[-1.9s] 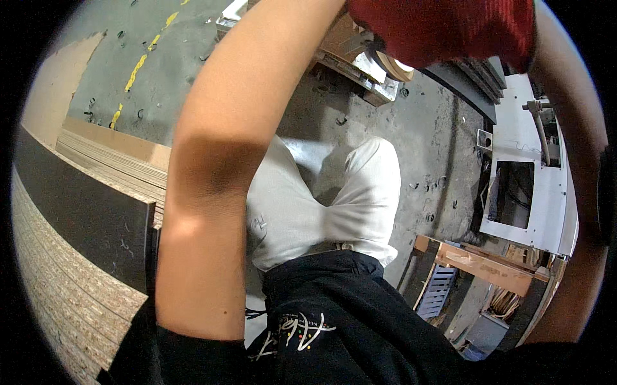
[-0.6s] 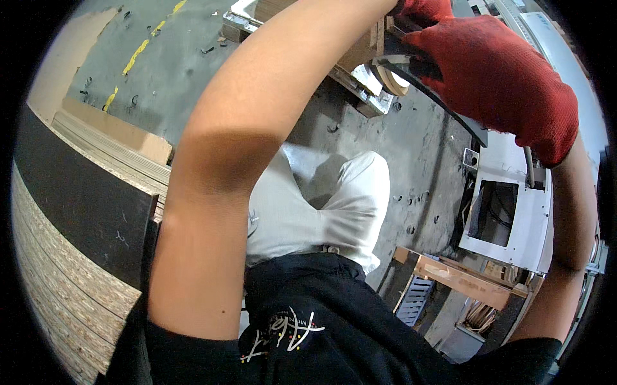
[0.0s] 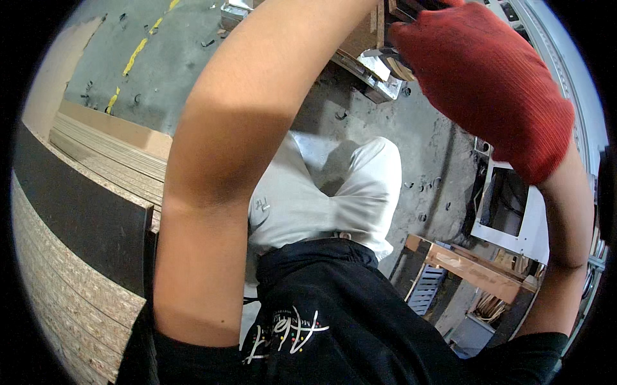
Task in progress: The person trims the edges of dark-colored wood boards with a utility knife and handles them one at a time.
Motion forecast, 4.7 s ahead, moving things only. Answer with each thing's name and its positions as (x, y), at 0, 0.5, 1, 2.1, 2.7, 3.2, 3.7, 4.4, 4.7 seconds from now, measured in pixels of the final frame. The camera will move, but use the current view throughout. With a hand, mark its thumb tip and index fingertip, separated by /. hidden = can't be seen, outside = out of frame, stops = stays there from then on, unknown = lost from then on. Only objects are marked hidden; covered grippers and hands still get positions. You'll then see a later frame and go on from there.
red and black utility knife: (397, 58) (417, 86) (482, 36) (470, 23) (466, 18) (476, 24) (489, 38) (401, 42) (394, 38)
left hand: (474, 23)/outside (454, 9)/outside outside (362, 73)/(349, 6) (331, 64)/(362, 1) (415, 253)/(430, 251) (290, 41)/outside outside outside
right hand: (438, 74)/(423, 47) (436, 89)/(424, 59) (479, 38)/(488, 34) (472, 37)/(482, 30) (469, 34)/(481, 28) (478, 35)/(485, 33) (476, 40)/(494, 29) (427, 52)/(399, 22) (421, 38)/(393, 18)

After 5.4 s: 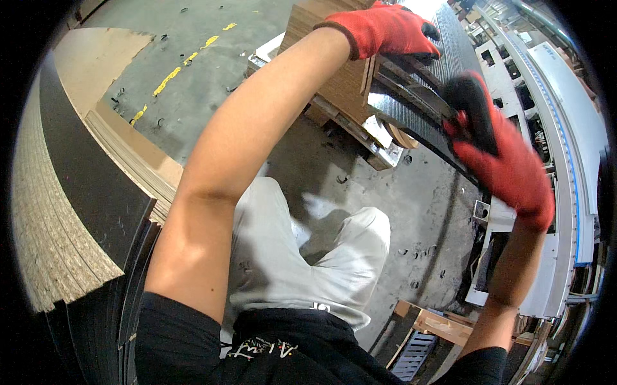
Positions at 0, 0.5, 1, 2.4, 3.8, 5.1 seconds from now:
red and black utility knife: (451, 117) (385, 241) (385, 220) (378, 131) stops
left hand: (438, 55)/(433, 35) (424, 48)/(427, 33) (409, 14)/(413, 7) (374, 148)/(395, 89) (371, 120)/(389, 87) (373, 116)/(388, 88)
right hand: (456, 153)/(450, 94) (398, 223)/(401, 202) (397, 217)/(386, 192) (348, 143)/(397, 130) (359, 140)/(394, 127) (354, 130)/(403, 126)

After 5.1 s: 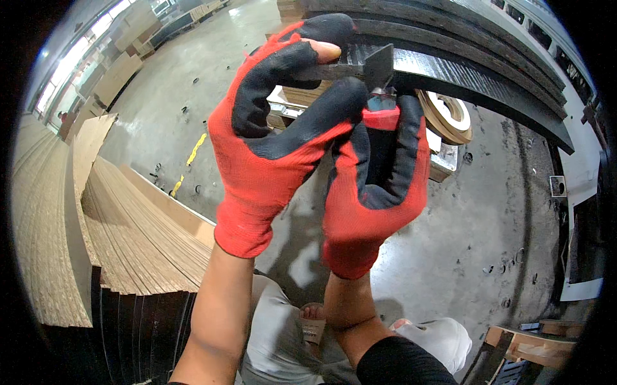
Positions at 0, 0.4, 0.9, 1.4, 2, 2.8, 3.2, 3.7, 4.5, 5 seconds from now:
red and black utility knife: (381, 120) (381, 127) (505, 172) outside (438, 58) (425, 65) (439, 84) (454, 68) (449, 72) (453, 74)
left hand: (348, 98)/(332, 43) (352, 104)/(330, 43) (367, 119)/(308, 22) outside outside (334, 1)/outside outside outside/(350, 1) (297, 8)/(328, 26) (271, 6)/(323, 20)
right hand: (341, 133)/(406, 94) (353, 141)/(400, 105) (510, 157)/(525, 147) (536, 22)/outside (475, 91)/(423, 49) (457, 82)/(442, 60) (466, 92)/(445, 66) (494, 87)/(470, 51) (498, 90)/(479, 58) (508, 86)/(487, 58)

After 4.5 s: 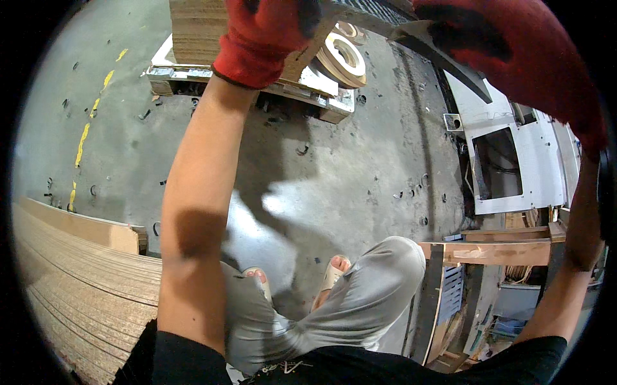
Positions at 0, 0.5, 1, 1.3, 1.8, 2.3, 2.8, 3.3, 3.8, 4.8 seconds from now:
red and black utility knife: (424, 37) (424, 38) (390, 45) (508, 14) outside outside (442, 75) (426, 213) (428, 36) (410, 32)
right hand: (469, 63)/(452, 34) (475, 62)/(458, 36) (458, 70)/(441, 44) (488, 30)/outside outside outside (453, 42)/outside (418, 214)/(382, 205) (464, 51)/(436, 8) (429, 35)/(436, 26)

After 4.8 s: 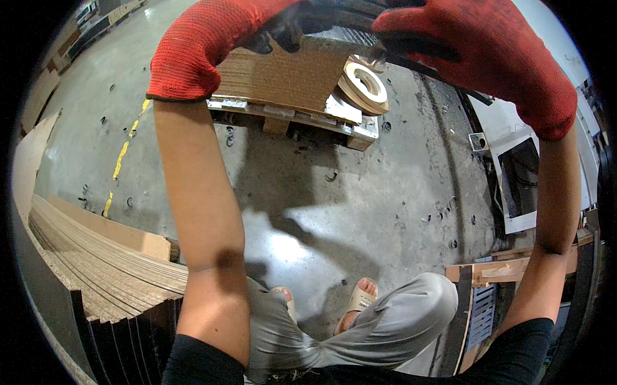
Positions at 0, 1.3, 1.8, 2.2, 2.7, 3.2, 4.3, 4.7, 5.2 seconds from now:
red and black utility knife: (386, 50) outside stops
black edge banding strip: (449, 72) (449, 72) (375, 61) (413, 72) (401, 63) hidden (378, 63) (382, 63) (441, 80)
left hand: outside (332, 2)/outside (329, 3)/outside outside/(322, 2) (295, 15)/(306, 9) outside/(313, 11) outside/(314, 11) (324, 1)/(314, 10) (302, 6)/(301, 15)
right hand: (396, 48)/(401, 39) outside (372, 71)/(391, 76) (420, 78)/(424, 74) (400, 96)/(420, 75) (375, 71)/(391, 54) (395, 78)/(415, 68) (374, 77)/(401, 76) (422, 134)/(435, 117)

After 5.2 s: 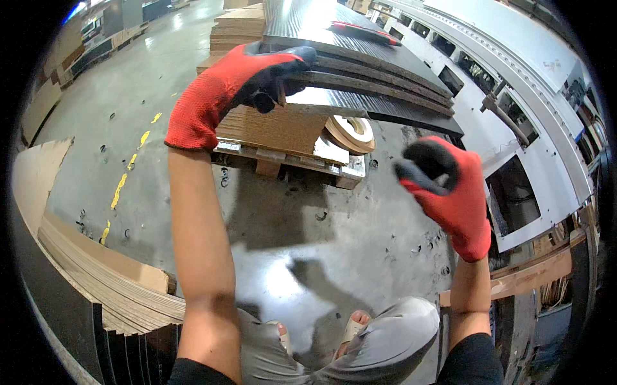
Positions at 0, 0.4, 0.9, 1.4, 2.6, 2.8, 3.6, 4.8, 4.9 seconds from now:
stack of dark wood-grain boards: (345, 48) (345, 48) (345, 48) (345, 48) (345, 48) (345, 48) (346, 39) (327, 32) (340, 36)
black edge banding strip: (415, 123) (360, 113) (395, 127) (398, 128) (466, 305) hidden hidden hidden hidden
left hand: (292, 62)/(292, 69) (309, 55)/(307, 66) (307, 53)/(301, 65) (350, 116)/(392, 20) (336, 106)/(384, 58) (358, 127)/(399, 63) (307, 21)/(278, 26) (238, 39)/(226, 33) (237, 63)/(227, 51)
right hand: (398, 175)/(411, 158) (361, 122)/(378, 123) (399, 139)/(405, 153) (386, 154)/(394, 154) (474, 309)/(467, 302) (414, 288)/(435, 263) (467, 95)/(456, 81) (412, 74)/(398, 65) (422, 112)/(409, 102)

